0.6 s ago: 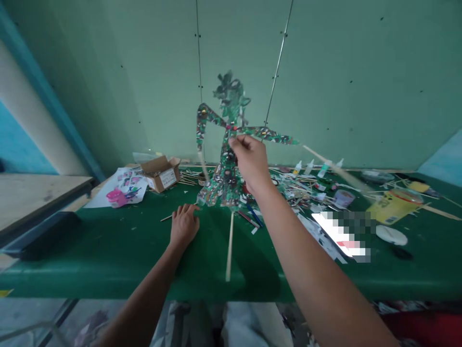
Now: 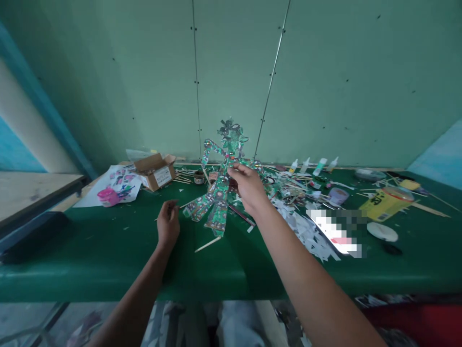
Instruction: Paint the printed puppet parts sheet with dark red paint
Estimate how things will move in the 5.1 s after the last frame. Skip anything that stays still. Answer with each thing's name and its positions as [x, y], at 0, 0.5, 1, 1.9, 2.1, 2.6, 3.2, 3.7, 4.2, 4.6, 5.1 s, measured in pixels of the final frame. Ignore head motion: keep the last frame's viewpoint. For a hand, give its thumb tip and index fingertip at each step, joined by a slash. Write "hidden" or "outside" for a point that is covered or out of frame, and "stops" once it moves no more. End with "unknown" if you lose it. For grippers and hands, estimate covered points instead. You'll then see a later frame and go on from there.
green jointed shadow puppet with rods: [224, 178] [231, 193] [286, 143] [167, 202] [170, 208] stops
thin wooden stick: [176, 209] [179, 209] [183, 216] [172, 203] [198, 210] [205, 224] [226, 264] stops
red craft knife: [242, 215] [242, 215] [242, 215] [242, 215] [242, 215] [238, 211] [272, 263] [261, 267] [259, 267] [257, 265] [256, 263]
left hand: [176, 208]/[178, 203] [191, 210]/[194, 217] [189, 214]/[188, 215] [170, 211]/[177, 208] [194, 216]/[197, 214] [204, 227]/[207, 219] [239, 257]/[243, 252] [246, 255]/[245, 258] stops
right hand: [226, 168]/[226, 168] [236, 181]/[235, 179] [285, 124]/[275, 130] [198, 198]/[194, 200] [239, 204]/[239, 205] [243, 213]/[245, 212] [275, 269]/[268, 259] [270, 284]/[259, 260] [271, 290]/[258, 260] [272, 289]/[256, 259] [270, 281]/[255, 254]

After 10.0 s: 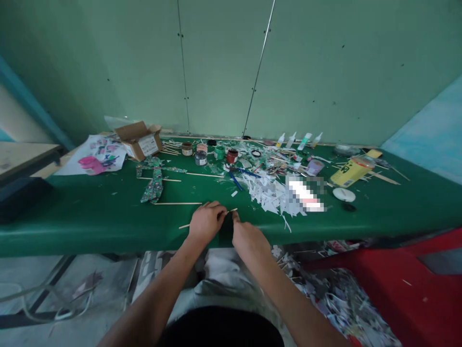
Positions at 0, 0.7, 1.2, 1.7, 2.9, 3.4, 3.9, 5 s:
thin wooden stick: [208, 218] [207, 219] [209, 220] [209, 222] [212, 236] [225, 234] [223, 238] [210, 221]
red craft knife: [234, 216] [232, 215] [234, 218] [235, 220] [240, 191] [240, 191] [240, 191] [245, 206]
left hand: [224, 212]/[226, 216] [222, 213]/[224, 215] [223, 213]/[225, 216] [225, 216]/[227, 219] [232, 230]/[234, 241] [226, 234]/[234, 235] [222, 238]/[239, 241] [217, 215]/[218, 229]
right hand: [243, 228]/[236, 214] [242, 225]/[234, 212] [244, 225]/[235, 214] [247, 231]/[236, 217] [230, 202]/[245, 228] unknown

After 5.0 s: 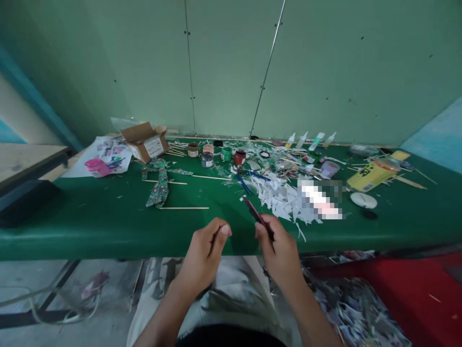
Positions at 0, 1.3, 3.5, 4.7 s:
green jointed shadow puppet with rods: [162, 180] [162, 180] [162, 180] [187, 169]
thin wooden stick: [219, 231] [262, 271] [269, 271] [171, 186]
red craft knife: [256, 215] [301, 291] [310, 263] [222, 184]
left hand: [226, 226]/[227, 240] [317, 305]/[279, 299] [330, 328]/[315, 318] [190, 184]/[196, 179]
right hand: [257, 225]/[254, 222] [312, 297]/[285, 282] [307, 266]/[303, 274] [231, 188]/[221, 182]

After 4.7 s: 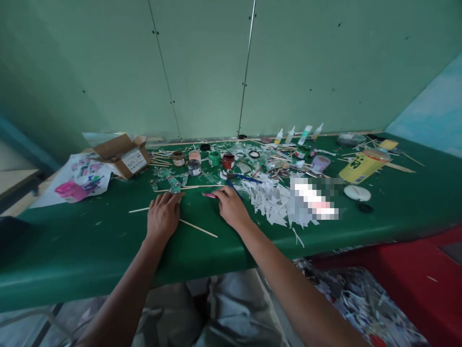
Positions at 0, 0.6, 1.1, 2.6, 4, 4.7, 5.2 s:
thin wooden stick: [155, 206] [156, 212] [158, 212] [157, 210] [193, 159] [199, 172] [201, 172]
red craft knife: [212, 196] [214, 200] [210, 211] [213, 212] stops
left hand: [177, 201]/[184, 194] [184, 203]/[187, 200] [183, 203]/[187, 199] [182, 203]/[185, 202] [198, 157]/[200, 156] [203, 172]/[197, 181] [203, 172]/[200, 179]
right hand: [222, 199]/[211, 194] [220, 202]/[211, 201] [211, 212]/[208, 205] [223, 195]/[221, 194] [241, 157]/[242, 159] [209, 176]/[206, 178] [209, 176]/[209, 180]

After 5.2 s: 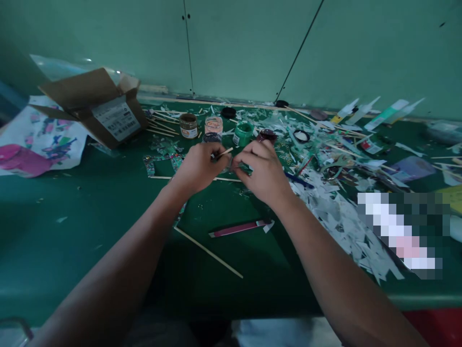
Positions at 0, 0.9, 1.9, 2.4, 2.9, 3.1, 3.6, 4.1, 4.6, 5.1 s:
thin wooden stick: [222, 154] [223, 152] [213, 145] [218, 149] [217, 150] [218, 152] [216, 148] [228, 154] stops
small clear plastic bag: [232, 166] [236, 171] [226, 165] [228, 164] [230, 166] [230, 165] [247, 155] hidden hidden hidden
left hand: [226, 156]/[219, 166] [230, 154]/[222, 165] [223, 153]/[225, 152] [226, 157]/[225, 157] [227, 156]/[225, 159] [226, 157]/[224, 161] [223, 151]/[224, 151] [238, 158]/[238, 148] [247, 160]/[244, 158] [242, 156]/[236, 157]
right hand: [235, 163]/[235, 170] [244, 171]/[236, 174] [234, 166]/[229, 170] [239, 163]/[233, 167] [237, 166]/[238, 171] [239, 166]/[237, 170] [257, 156]/[257, 160] [266, 138]/[265, 147] [243, 157]/[248, 159] [242, 153]/[242, 161]

